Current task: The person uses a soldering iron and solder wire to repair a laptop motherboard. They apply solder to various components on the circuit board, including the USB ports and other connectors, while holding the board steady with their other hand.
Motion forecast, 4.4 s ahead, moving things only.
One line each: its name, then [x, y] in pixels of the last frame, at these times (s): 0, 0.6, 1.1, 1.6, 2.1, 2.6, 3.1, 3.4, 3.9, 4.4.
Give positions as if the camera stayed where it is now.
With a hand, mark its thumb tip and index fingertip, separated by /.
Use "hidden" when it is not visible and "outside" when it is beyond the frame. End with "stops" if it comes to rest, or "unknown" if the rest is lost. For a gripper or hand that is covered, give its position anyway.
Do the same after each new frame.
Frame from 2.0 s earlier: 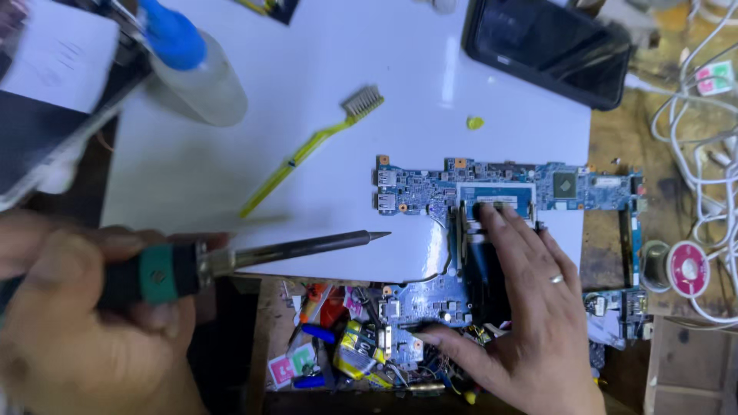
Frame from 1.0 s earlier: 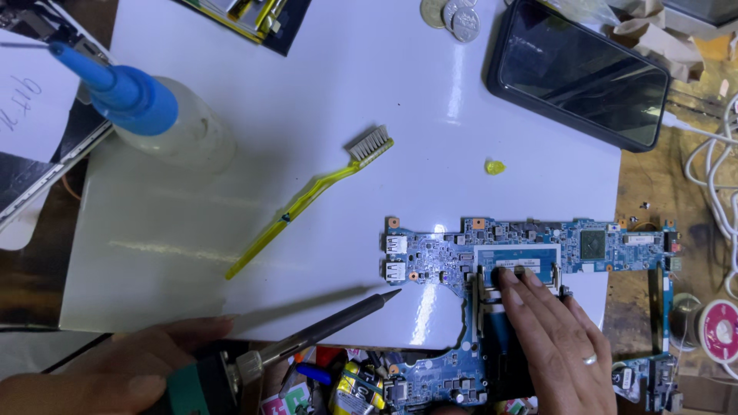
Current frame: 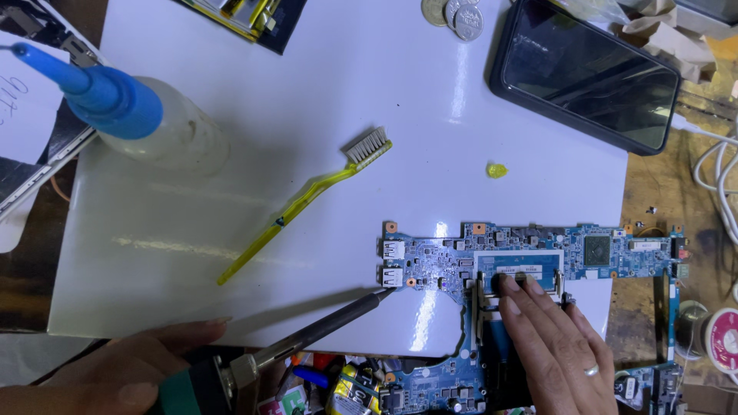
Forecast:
soldering iron with teal handle: [191, 390] [187, 392] [193, 391] [193, 391] [202, 391] [205, 391] [210, 390] [207, 392] stops
left hand: [160, 376]/outside [154, 373]/[193, 385] [160, 378]/[214, 407] [159, 380]/[209, 407] [175, 376]/[209, 383] [172, 384]/[210, 394] [178, 357]/[207, 357] [172, 386]/[206, 399] [171, 387]/outside [188, 388]/[196, 402]
right hand: [505, 377]/[515, 303] [505, 370]/[512, 303] [507, 370]/[512, 305] [508, 370]/[514, 304] [505, 371]/[515, 305] [509, 367]/[519, 304] [507, 368]/[519, 303] [507, 369]/[518, 303] [509, 366]/[516, 304] [520, 351]/[517, 308]

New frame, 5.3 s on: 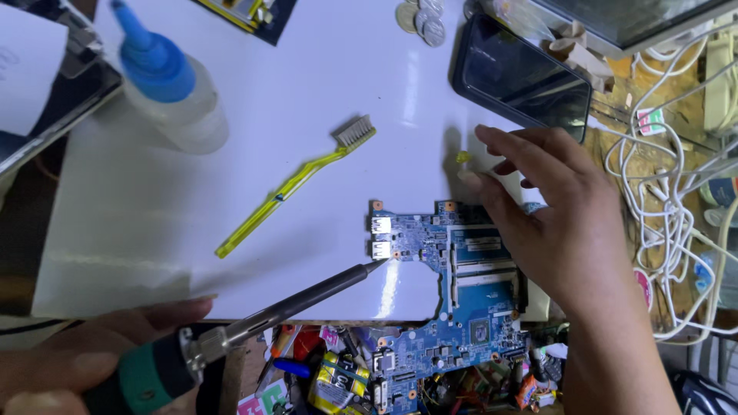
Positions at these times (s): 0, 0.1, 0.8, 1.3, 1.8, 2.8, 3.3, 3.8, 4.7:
soldering iron with teal handle: [152, 375] [166, 366] [189, 374] [197, 384] [217, 373] [223, 376] [214, 373] [216, 379] [225, 384]
blue laptop motherboard: [487, 277] [487, 277] [477, 278] [465, 274] stops
small yellow rosin lump: [464, 157] [467, 153] [379, 273] [375, 244] [377, 239] [383, 239] [393, 239] [367, 244] [365, 261]
left hand: [125, 350]/[148, 364] [125, 339]/[147, 361] [121, 364]/[155, 365] [154, 368]/[168, 334] [184, 401]/[165, 357] [172, 404]/[178, 358] [169, 405]/[155, 360] [165, 414]/[164, 368] [177, 406]/[183, 370]
right hand: [482, 181]/[484, 136] [469, 172]/[472, 140] [414, 285]/[407, 260] [418, 263]/[406, 238] [410, 255]/[404, 226] [416, 251]/[423, 234] [429, 265]/[431, 237] [409, 266]/[407, 237] [405, 273]/[396, 246]

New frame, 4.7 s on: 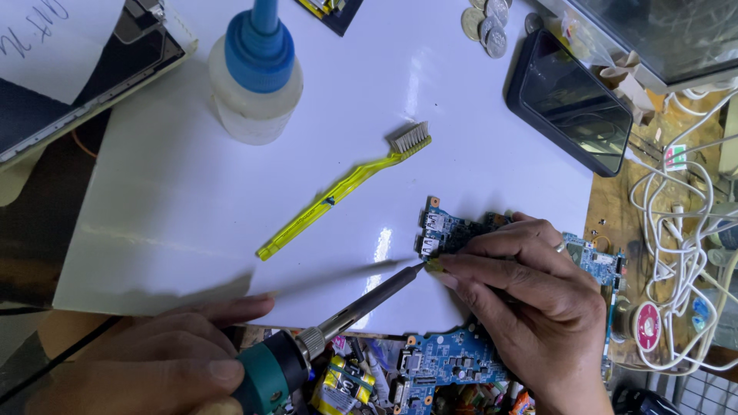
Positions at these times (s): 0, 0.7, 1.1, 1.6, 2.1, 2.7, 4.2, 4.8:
soldering iron with teal handle: [269, 371] [284, 365] [288, 365] [279, 367] [245, 374] [248, 370] [236, 371] [211, 373]
left hand: [217, 388]/[231, 352] [245, 393]/[243, 352] [247, 392]/[247, 346] [233, 399]/[231, 349] [181, 399]/[205, 367] [182, 396]/[207, 360] [164, 394]/[193, 361] [169, 381]/[185, 371]
right hand: [451, 281]/[450, 253] [449, 277]/[450, 247] [448, 276]/[449, 247] [450, 277]/[452, 254] [456, 268]/[461, 253] stops

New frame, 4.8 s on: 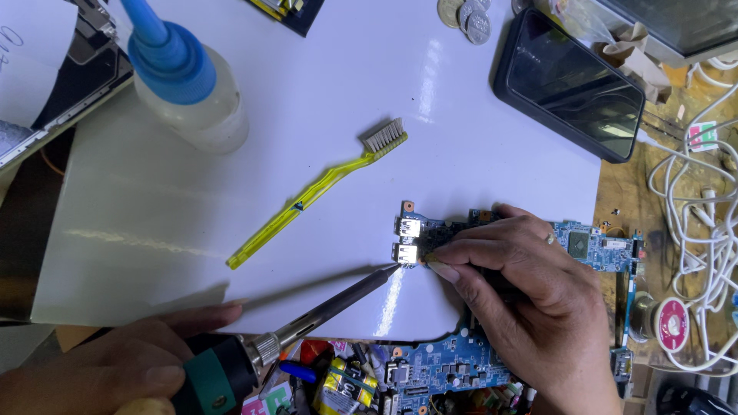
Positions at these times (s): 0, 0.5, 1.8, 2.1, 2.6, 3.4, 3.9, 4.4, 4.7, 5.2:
soldering iron with teal handle: [219, 376] [227, 376] [199, 387] [196, 387] [180, 375] [201, 361] [174, 374] [231, 365] [233, 366] [244, 384]
blue laptop motherboard: [509, 288] [509, 289] [504, 288] [508, 290] [508, 304] [546, 316] [581, 365] [589, 377] [580, 362] [581, 364]
small yellow rosin lump: [430, 258] [431, 258] [426, 257] [435, 256] [496, 264] hidden hidden hidden hidden hidden
left hand: [177, 385]/[195, 374] [169, 371]/[194, 363] [159, 368]/[190, 385] [149, 387]/[168, 383] [136, 357]/[144, 331] [102, 378]/[124, 379] [29, 409]/[84, 412] [124, 381]/[138, 383] [140, 372]/[157, 383] [151, 393]/outside
right hand: [449, 269]/[450, 253] [451, 269]/[451, 253] [446, 269]/[446, 253] [457, 271]/[457, 257] [518, 282]/[525, 274] [525, 355]/[526, 327] [542, 348]/[555, 334] [538, 343]/[541, 323] [527, 334]/[535, 317] [533, 333]/[539, 317]

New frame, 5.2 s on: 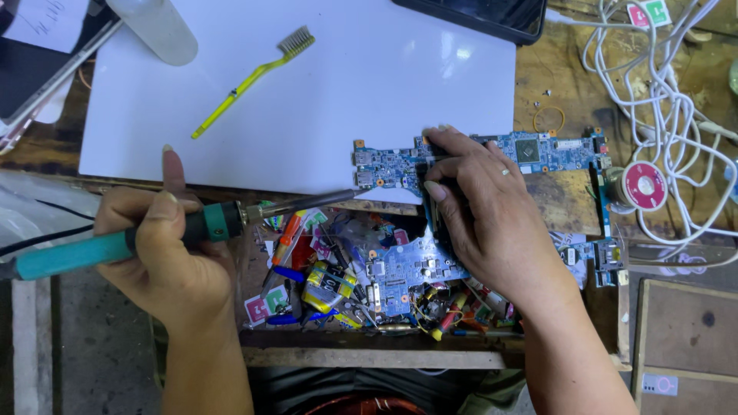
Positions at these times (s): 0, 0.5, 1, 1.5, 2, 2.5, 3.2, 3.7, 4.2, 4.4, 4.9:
soldering iron with teal handle: [219, 221] [220, 223] [223, 227] [231, 236] [254, 250] [232, 227] [203, 236] [218, 232] [211, 230] [216, 232] [225, 230]
left hand: [160, 206]/[166, 226] [159, 205]/[168, 223] [162, 212]/[170, 230] [169, 222]/[176, 245] [201, 239]/[198, 260] [178, 206]/[195, 241] [148, 213]/[166, 244] [161, 213]/[175, 246] [155, 211]/[171, 247] [158, 212]/[173, 245] [168, 212]/[184, 245]

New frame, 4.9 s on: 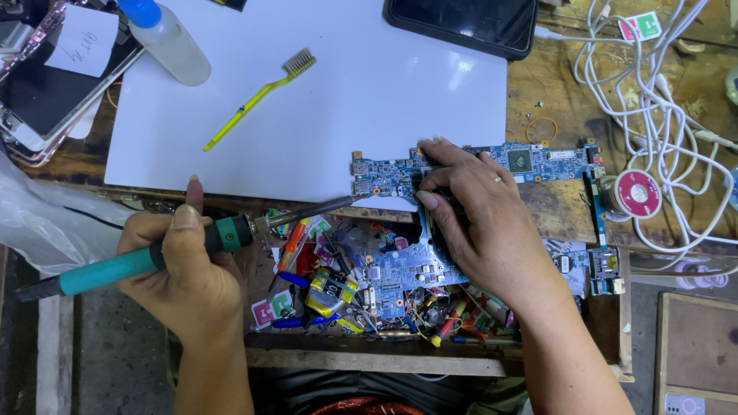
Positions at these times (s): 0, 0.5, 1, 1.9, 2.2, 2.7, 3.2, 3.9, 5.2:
soldering iron with teal handle: [232, 233] [233, 232] [232, 233] [205, 242] [202, 243] [223, 266] [229, 267] [246, 261] [229, 253]
blue laptop motherboard: [475, 217] [476, 216] [477, 216] [465, 208] [449, 197] [450, 209] [438, 195] [433, 192] [436, 186]
small yellow rosin lump: hidden hidden hidden hidden [419, 192] [421, 178] [394, 189] hidden [422, 155]
left hand: [181, 215]/[194, 246] [181, 213]/[194, 245] [181, 215]/[194, 246] [151, 227]/[164, 238] [152, 261]/[182, 240] [165, 256]/[195, 244] [188, 251]/[199, 250] [216, 253]/[212, 239] [236, 244]/[233, 234]
right hand: [427, 199]/[429, 186] [427, 201]/[429, 186] [428, 200]/[429, 188] [424, 198]/[424, 184] [424, 200]/[423, 184] [427, 180]/[426, 173] [408, 197]/[397, 180] [393, 202]/[380, 184] [433, 169]/[430, 145]

